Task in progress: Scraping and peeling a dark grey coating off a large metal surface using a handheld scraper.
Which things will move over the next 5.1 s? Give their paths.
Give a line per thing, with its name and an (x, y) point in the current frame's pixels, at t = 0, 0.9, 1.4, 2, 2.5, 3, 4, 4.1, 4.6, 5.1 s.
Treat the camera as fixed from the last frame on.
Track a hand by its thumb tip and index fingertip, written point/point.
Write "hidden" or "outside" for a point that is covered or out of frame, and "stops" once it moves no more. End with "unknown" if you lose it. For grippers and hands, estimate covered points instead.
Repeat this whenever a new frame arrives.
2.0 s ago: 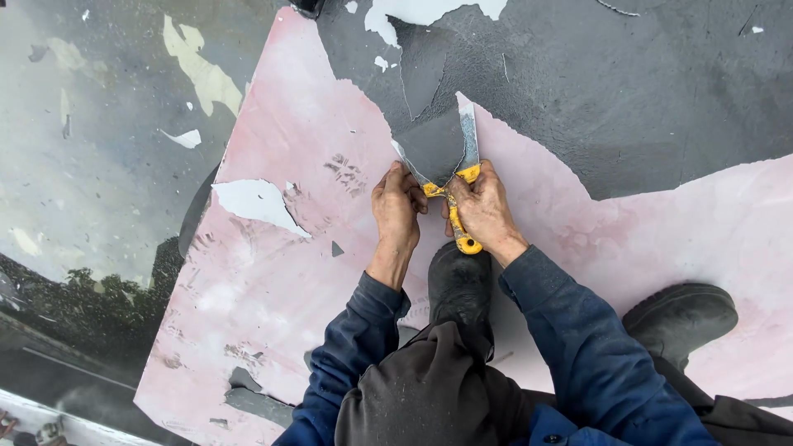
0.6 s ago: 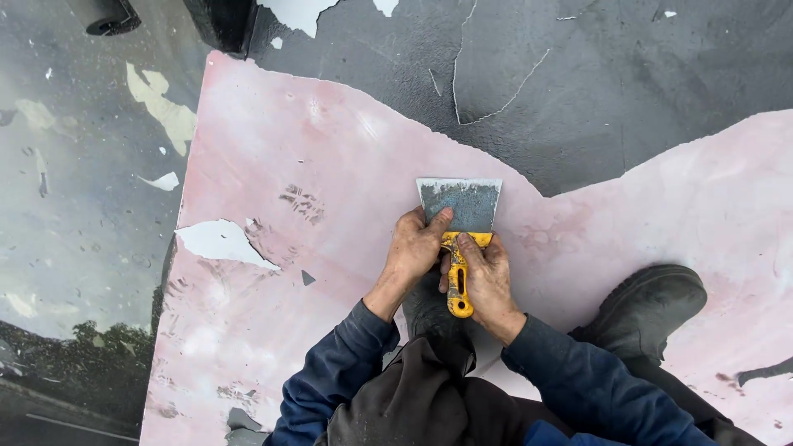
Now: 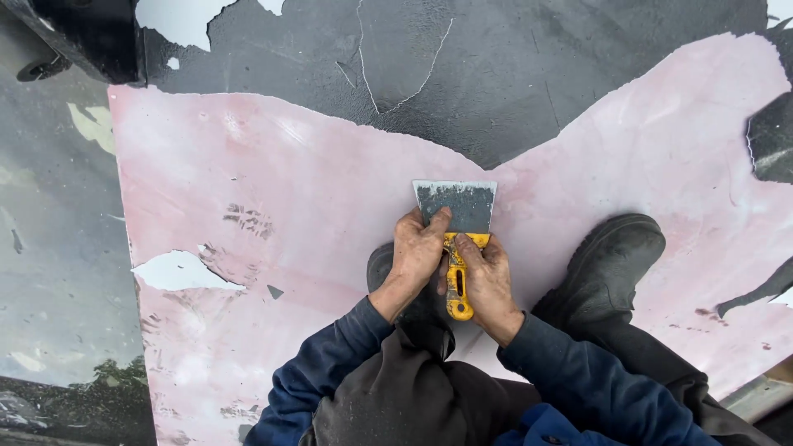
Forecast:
yellow-handled scraper: (458, 238) (470, 191) (478, 195) (492, 207) (489, 189) (543, 228) (600, 23) (593, 89) (533, 172) (526, 149)
pointed dark grey coating flake: hidden (465, 145) (471, 137) (441, 111) (363, 146) (409, 131) stops
narrow grey coating flake: hidden hidden hidden (516, 135) (516, 135) (492, 119) outside hidden hidden hidden
left hand: (446, 205)/(453, 216) (458, 163)/(457, 182) (441, 133)/(449, 141) (432, 117)/(429, 127) (354, 161)/(382, 159) (518, 164)/(508, 121) (371, 80)/(375, 67) (391, 117)/(405, 118) (514, 161)/(520, 179) (502, 139)/(506, 161)
right hand: (460, 232)/(455, 234) (473, 187)/(472, 184) (483, 196)/(482, 195) (496, 206)/(491, 204) (493, 187)/(493, 185) (546, 224)/(541, 224) (605, 21)/(600, 22) (594, 82)/(589, 82) (538, 165)/(539, 169) (525, 140)/(525, 141)

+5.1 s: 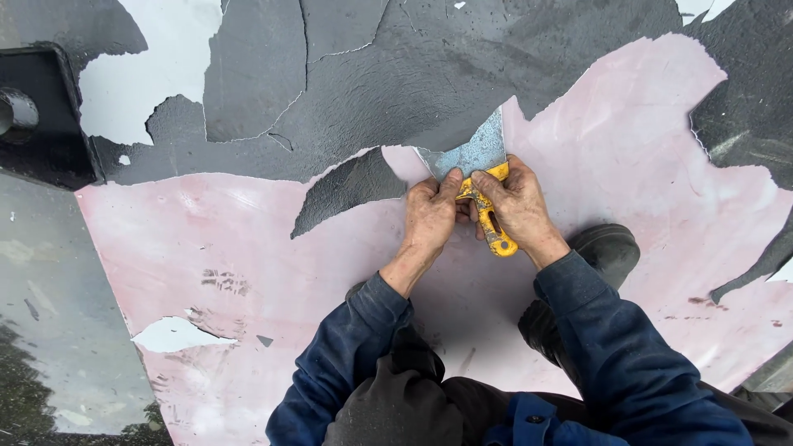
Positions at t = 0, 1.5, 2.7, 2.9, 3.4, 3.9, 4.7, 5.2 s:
yellow-handled scraper: (481, 181) (409, 221) (387, 207) (385, 205) (358, 181) (339, 178) (478, 159) (358, 143)
pointed dark grey coating flake: (348, 190) (348, 190) (336, 197) (339, 190) (314, 169) (292, 172) hidden hidden
rounded grey coating flake: (449, 124) (323, 143) hidden hidden hidden hidden hidden hidden
left hand: (457, 174)/(467, 193) (350, 194)/(392, 178) (246, 263)/(219, 261) (257, 254)/(225, 251) (255, 250)/(224, 246) (245, 244)/(214, 243) (350, 100)/(237, 24) (311, 260)/(312, 236)
right hand: (476, 175)/(478, 174) (420, 240)/(437, 219) (386, 213)/(394, 215) (382, 207)/(388, 210) (358, 187)/(364, 189) (344, 190)/(359, 187) (494, 198)/(510, 174) (403, 169)/(413, 124)

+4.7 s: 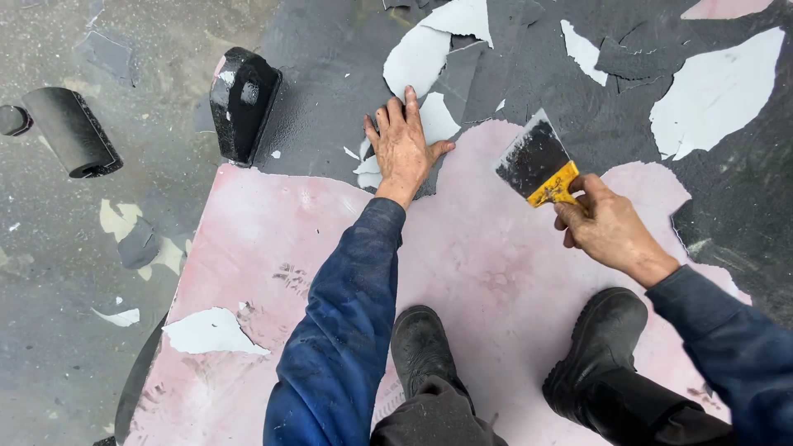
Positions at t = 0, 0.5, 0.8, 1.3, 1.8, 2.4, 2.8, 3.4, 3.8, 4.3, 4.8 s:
yellow-handled scraper: (550, 182) (483, 153) (520, 59) (482, 167) (464, 166) (441, 164) (442, 167) (442, 172) (443, 175) (492, 164) (468, 133)
large dark grey coating sheet: hidden hidden hidden (400, 154) (391, 160) (396, 136) (360, 108) (330, 104) outside (190, 120) (190, 120)
left hand: (456, 146)/(408, 86) (402, 247)/(397, 237) (340, 287)/(338, 278) (352, 250)/(347, 259) (390, 180)/(398, 196) (396, 160)/(403, 170) (374, 157)/(389, 164) (350, 189)/(368, 198) outside/(94, 384) (434, 157)/(428, 163) (434, 134)/(435, 137)
right hand: (561, 205)/(568, 197) (514, 168)/(520, 148) (532, 93)/(534, 66) (511, 165)/(512, 152) unknown

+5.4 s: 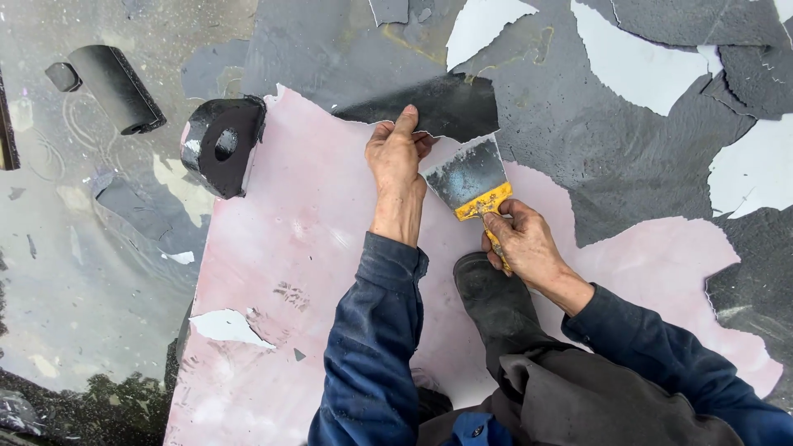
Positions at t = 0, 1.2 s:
yellow-handled scraper: (482, 199) (276, 72)
left hand: (408, 103)/(401, 120) (190, 138)/(173, 133)
right hand: (487, 212)/(483, 216) (289, 84)/(297, 89)

